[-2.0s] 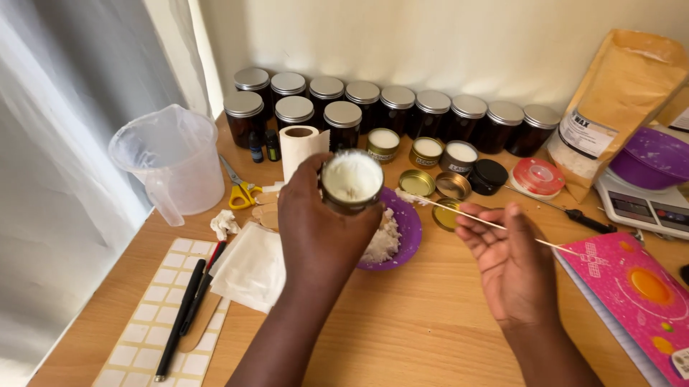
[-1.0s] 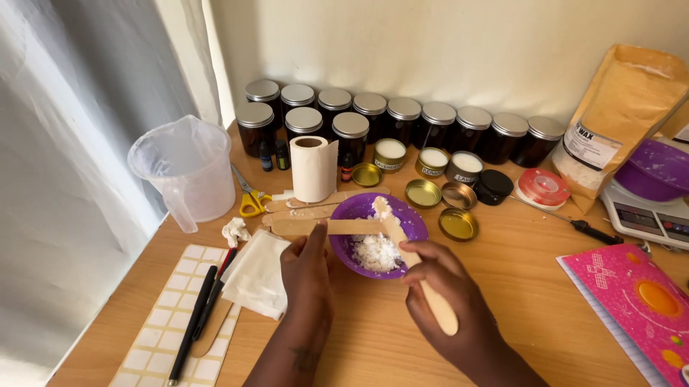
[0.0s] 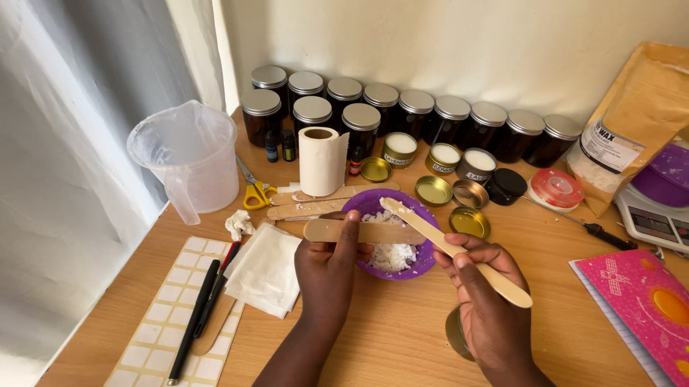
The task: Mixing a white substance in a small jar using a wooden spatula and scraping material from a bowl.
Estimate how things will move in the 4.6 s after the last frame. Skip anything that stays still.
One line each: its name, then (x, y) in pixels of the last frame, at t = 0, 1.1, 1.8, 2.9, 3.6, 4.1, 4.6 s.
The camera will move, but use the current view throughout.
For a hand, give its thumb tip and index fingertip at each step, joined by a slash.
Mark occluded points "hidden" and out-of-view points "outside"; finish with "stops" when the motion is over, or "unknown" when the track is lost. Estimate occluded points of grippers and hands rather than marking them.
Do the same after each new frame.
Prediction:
wooden spatula with wax-coated tip: (456, 253) (467, 267) (461, 260) (466, 253) (464, 278) (483, 250) (406, 284)
flat wooden spatula: (365, 232) (353, 232) (365, 237) (351, 239) (342, 235) (347, 229) (329, 230)
left hand: (355, 215)/(361, 222) (339, 218)/(352, 233) (378, 234)/(366, 233) (359, 227)/(351, 236) (343, 221)/(331, 235) (366, 226)/(358, 222) (329, 212)/(350, 230)
right hand: (461, 261)/(462, 261) (474, 261)/(461, 263) (462, 258)/(459, 269) (462, 264)/(466, 239) (447, 294)/(441, 285) (477, 261)/(486, 244) (417, 310)/(393, 288)

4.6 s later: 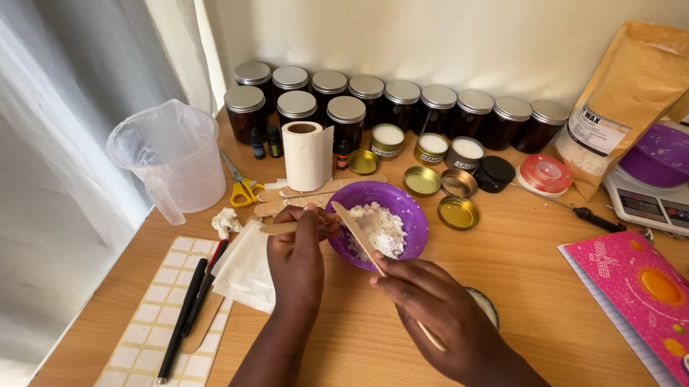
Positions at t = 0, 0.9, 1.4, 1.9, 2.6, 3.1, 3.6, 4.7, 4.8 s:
wooden spatula with wax-coated tip: (388, 275) (429, 263) (453, 237) (495, 241) (529, 236) (581, 242) (539, 246) (534, 273) (533, 272)
flat wooden spatula: (312, 225) (309, 228) (347, 233) (322, 220) stops
left hand: (311, 207)/(333, 224) (299, 228)/(293, 232) (336, 228)/(344, 242) (309, 203)/(325, 215) (319, 210)/(329, 246) (358, 250)/(318, 262) (489, 339)/(455, 286) (488, 337)/(471, 296) (486, 338)/(468, 298)
right hand: (399, 301)/(373, 279) (418, 265)/(405, 244) (471, 230)/(464, 236) (517, 230)/(511, 237) (603, 226)/(561, 219) (666, 214)/(639, 213) (578, 205)/(543, 209) (612, 276)/(539, 272) (605, 268)/(539, 267)

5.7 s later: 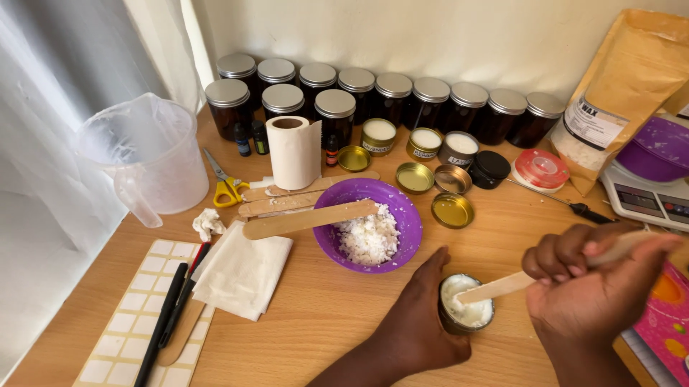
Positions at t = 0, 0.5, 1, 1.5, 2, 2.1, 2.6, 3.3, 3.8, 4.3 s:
wooden spatula with wax-coated tip: (554, 269) (566, 288) (557, 298) (538, 257) (562, 276) (562, 288) (558, 309) (553, 280) (555, 320) (531, 254)
left hand: (466, 342)/(440, 250) (475, 340)/(458, 264) (482, 349)/(466, 287) (480, 354)/(467, 291) (473, 346)/(455, 252) (482, 349)/(455, 261) (482, 348)/(468, 290) (464, 341)/(453, 254) (479, 350)/(471, 297) (479, 345)/(472, 295)
right hand: (675, 246)/(594, 262) (668, 285)/(597, 295) (647, 325)/(571, 308) (629, 223)/(559, 238) (649, 263)/(596, 272) (653, 278)/(594, 293) (633, 353)/(557, 309) (643, 261)/(582, 282) (630, 373)/(551, 320) (609, 231)/(544, 245)

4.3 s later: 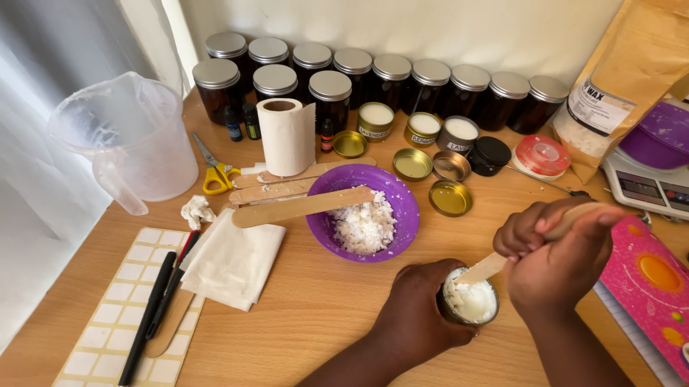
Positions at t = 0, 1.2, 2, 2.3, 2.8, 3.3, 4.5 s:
wooden spatula with wax-coated tip: (533, 242) (529, 286) (575, 274) (576, 295) (555, 305) (521, 236) (585, 291)
left hand: (476, 335)/(469, 284) (476, 342)/(466, 288) (452, 331)/(447, 242) (475, 337)/(465, 280) (474, 340)/(465, 282) (474, 338)/(466, 275) (478, 336)/(463, 266)
right hand: (619, 218)/(547, 233) (606, 313)/(528, 291) (688, 276)/(599, 273) (682, 333)/(599, 298) (633, 354)/(556, 309) (594, 199)/(528, 227) outside/(600, 301)

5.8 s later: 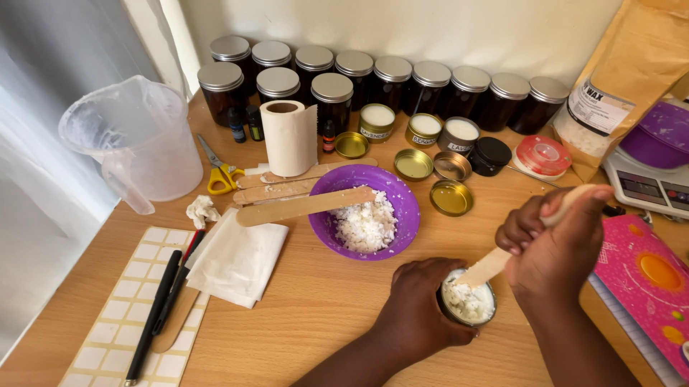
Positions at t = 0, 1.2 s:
right hand: (613, 194)/(547, 216) (600, 234)/(532, 244)

